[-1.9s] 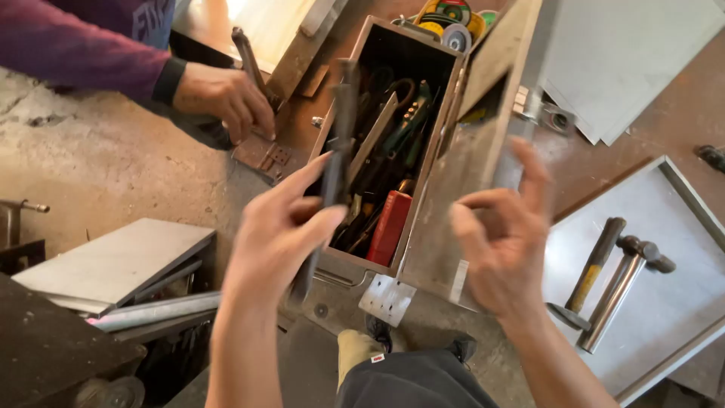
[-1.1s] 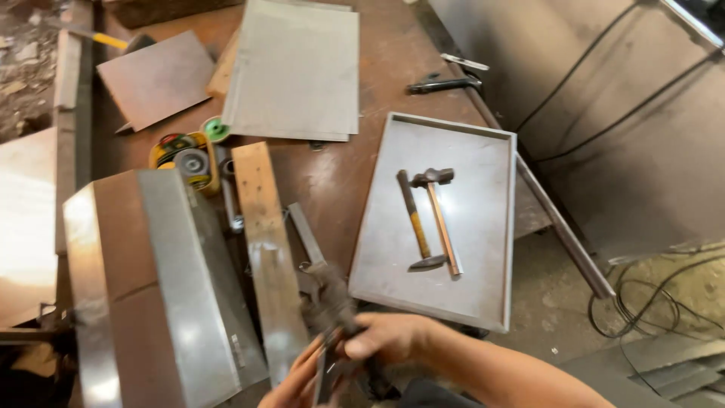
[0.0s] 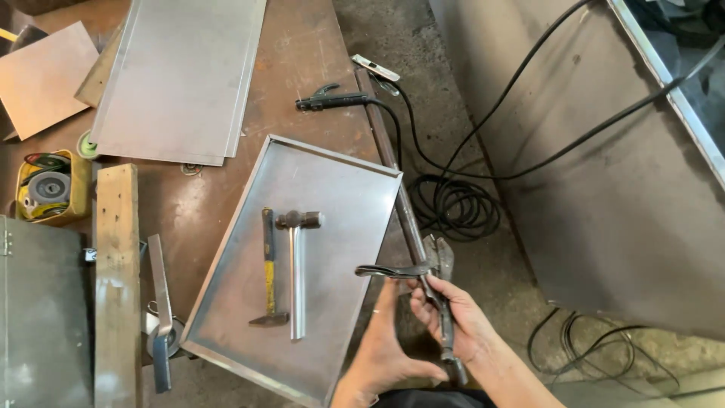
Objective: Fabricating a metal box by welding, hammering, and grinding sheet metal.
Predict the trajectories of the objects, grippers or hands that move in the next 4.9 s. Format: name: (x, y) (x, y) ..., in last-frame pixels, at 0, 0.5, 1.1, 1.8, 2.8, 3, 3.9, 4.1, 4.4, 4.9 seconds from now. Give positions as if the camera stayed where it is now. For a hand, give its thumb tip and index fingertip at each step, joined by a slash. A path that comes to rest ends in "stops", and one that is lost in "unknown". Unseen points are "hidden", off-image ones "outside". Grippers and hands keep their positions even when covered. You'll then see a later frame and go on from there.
locking pliers: (434, 286) (408, 239) (362, 205) (353, 195) (342, 193) (342, 196) (350, 215) stops
black welding electrode holder: (331, 100) (331, 100) (331, 100) (331, 100) (331, 100) (297, 95) (402, 141) (423, 139) (443, 131) (457, 128)
left hand: (438, 364)/(386, 269) (473, 254)/(359, 215) (378, 191)/(317, 186) (342, 172)/(333, 170) (330, 173)/(321, 170) (328, 173)/(313, 174) (327, 211)/(314, 231) (392, 171)/(394, 175) (448, 143)/(445, 146) (424, 137)/(434, 136)
right hand: (436, 278)/(417, 283) (418, 235)/(419, 251) (368, 197)/(361, 208) (439, 186)/(442, 195) (366, 94)/(370, 92) (317, 117)/(313, 102) (414, 170)/(414, 156) (449, 165)/(441, 170) (448, 175)/(436, 146) (457, 175)/(454, 135)

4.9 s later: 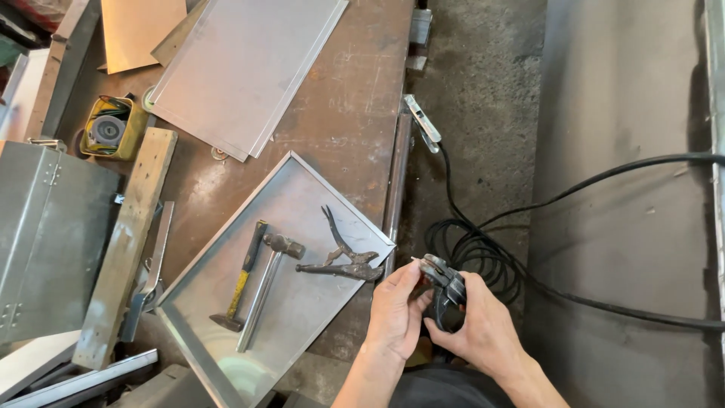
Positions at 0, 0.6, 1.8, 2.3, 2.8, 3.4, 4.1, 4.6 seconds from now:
locking pliers: (346, 261) (346, 261) (348, 258) (355, 251) (346, 252) (344, 245) stops
black welding electrode holder: (445, 283) (443, 286) (486, 279) (471, 273) (455, 273) (460, 276) (442, 204) (422, 171)
left hand: (413, 265)/(428, 264) (405, 267)/(414, 266) (310, 259)/(310, 266) (310, 239)/(325, 246) (292, 251)/(325, 219) (354, 243)/(326, 218) (343, 235)/(330, 229) (340, 233)/(333, 228)
right hand: (429, 324)/(452, 274) (436, 321)/(456, 278) (455, 310)/(482, 294) (443, 299)/(467, 288) (430, 297)/(452, 286) (436, 301)/(456, 289) (417, 222)/(435, 219) (401, 174)/(412, 183)

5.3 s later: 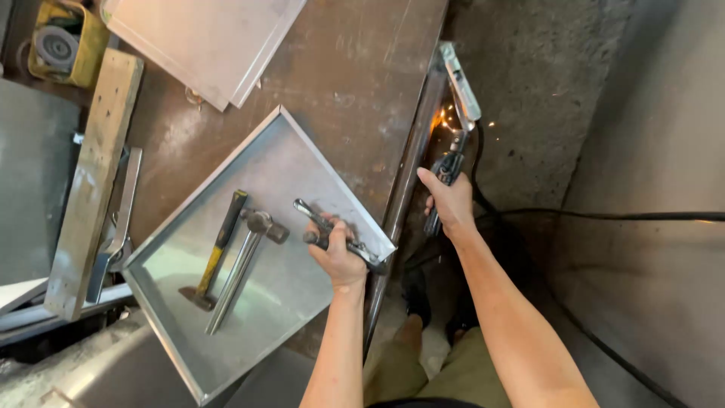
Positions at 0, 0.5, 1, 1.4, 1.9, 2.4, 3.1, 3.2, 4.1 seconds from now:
black welding electrode holder: (446, 172) (436, 251) (439, 235) (401, 203) (394, 205) (427, 268) (426, 285) (426, 289) (418, 292)
right hand: (421, 173)/(434, 180) (409, 252)/(423, 255) (399, 241)/(426, 238) (376, 236)/(411, 213) (382, 231)/(400, 214) (410, 285)/(404, 273) (411, 301)/(421, 282) (411, 304)/(420, 290) (408, 306)/(414, 300)

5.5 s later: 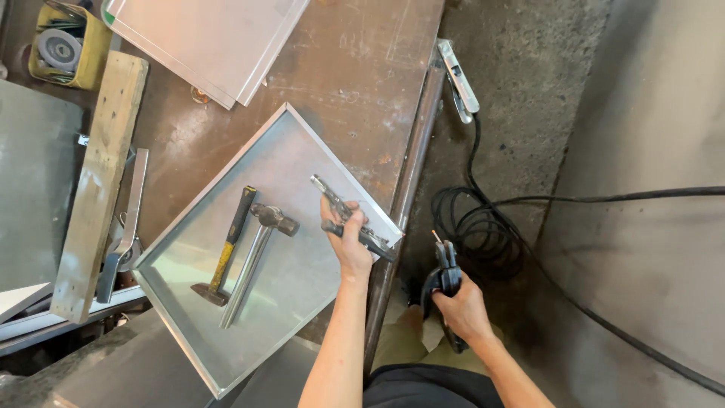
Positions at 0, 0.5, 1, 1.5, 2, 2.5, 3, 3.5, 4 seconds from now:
locking pliers: (356, 227) (293, 229) (297, 246) (309, 260) stops
black welding electrode holder: (447, 275) (446, 194) (342, 82) (362, 98) stops
yellow and black handled hammer: (229, 245) (229, 245) (229, 245) (207, 235) (393, 296) (433, 270) (432, 269) (442, 275) (422, 305)
left hand: (354, 215)/(333, 195) (304, 219)/(305, 218) (331, 237)/(304, 218) (217, 253)/(206, 245) (366, 294)/(363, 283) (383, 243)/(372, 250) (381, 243)/(370, 249) (382, 262)/(371, 267) (380, 258)/(370, 263)
right hand: (433, 289)/(436, 282) (438, 213)/(447, 193) (354, 106)/(343, 70) (362, 125)/(372, 89) (390, 299)/(393, 281) (428, 280)/(441, 282) (431, 275)/(440, 277) (439, 276)/(446, 255) (423, 287)/(415, 295)

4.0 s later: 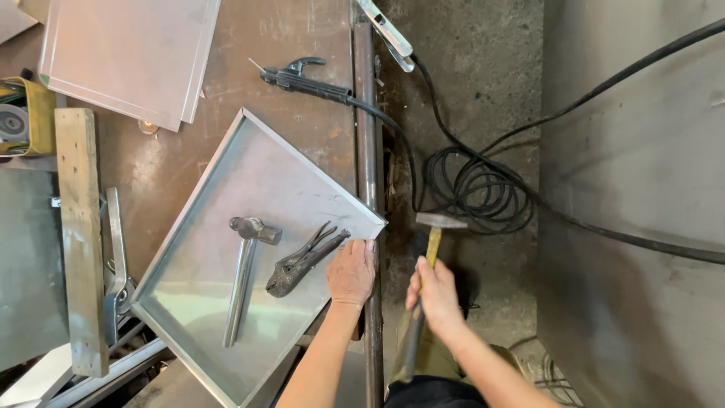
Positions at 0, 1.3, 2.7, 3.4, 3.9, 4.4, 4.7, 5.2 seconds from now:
yellow and black handled hammer: (426, 278) (388, 285) (484, 241) (459, 190) (467, 202) (407, 199) (366, 200) (419, 269)
shallow sheet metal tray: (252, 261) (252, 261) (252, 261) (252, 261) (252, 261) (252, 261) (267, 286) (287, 284)
left hand: (371, 243)/(362, 251) (372, 248)/(365, 257) (379, 250)/(367, 259) (386, 256)/(372, 263) (382, 258)/(368, 267) (320, 327)/(321, 331) (286, 373)/(309, 377) (281, 369)/(300, 379)
right hand: (422, 259)/(417, 270) (391, 262)/(379, 277) (455, 249)/(448, 232) (448, 221)/(449, 220) (445, 233)/(437, 225) (387, 215)/(404, 210) (351, 224)/(373, 210) (408, 287)/(424, 278)

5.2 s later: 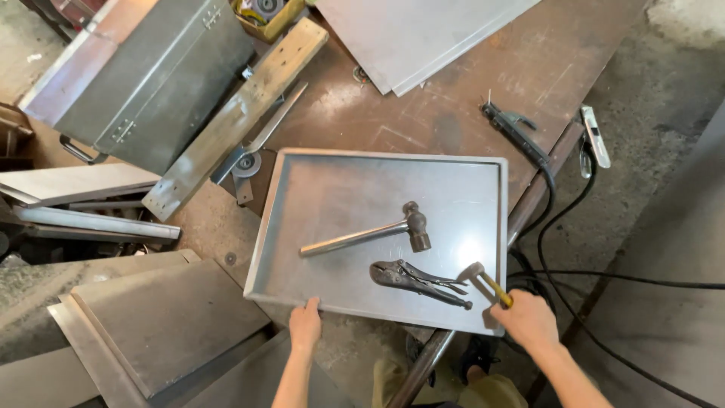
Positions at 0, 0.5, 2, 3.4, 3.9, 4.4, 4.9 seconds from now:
locking pliers: (413, 281) (413, 281) (437, 233) (621, 313) (572, 299) (564, 283) (577, 291)
yellow and black handled hammer: (505, 301) (458, 330) (581, 319) (581, 345) (554, 351) (547, 339) (548, 347)
shallow sheet metal tray: (379, 238) (387, 214) (406, 220) stops
left hand: (314, 298)/(318, 319) (332, 225)/(322, 225) (430, 223)/(410, 216) (565, 324)/(579, 310) (502, 271)/(484, 269) (484, 259)/(474, 264) (501, 265)/(486, 238)
right hand: (492, 307)/(506, 310) (439, 330)/(455, 339) (569, 305)/(568, 310) (559, 321)/(575, 325) (536, 321)/(549, 327) (534, 311)/(550, 320) (530, 315)/(545, 323)

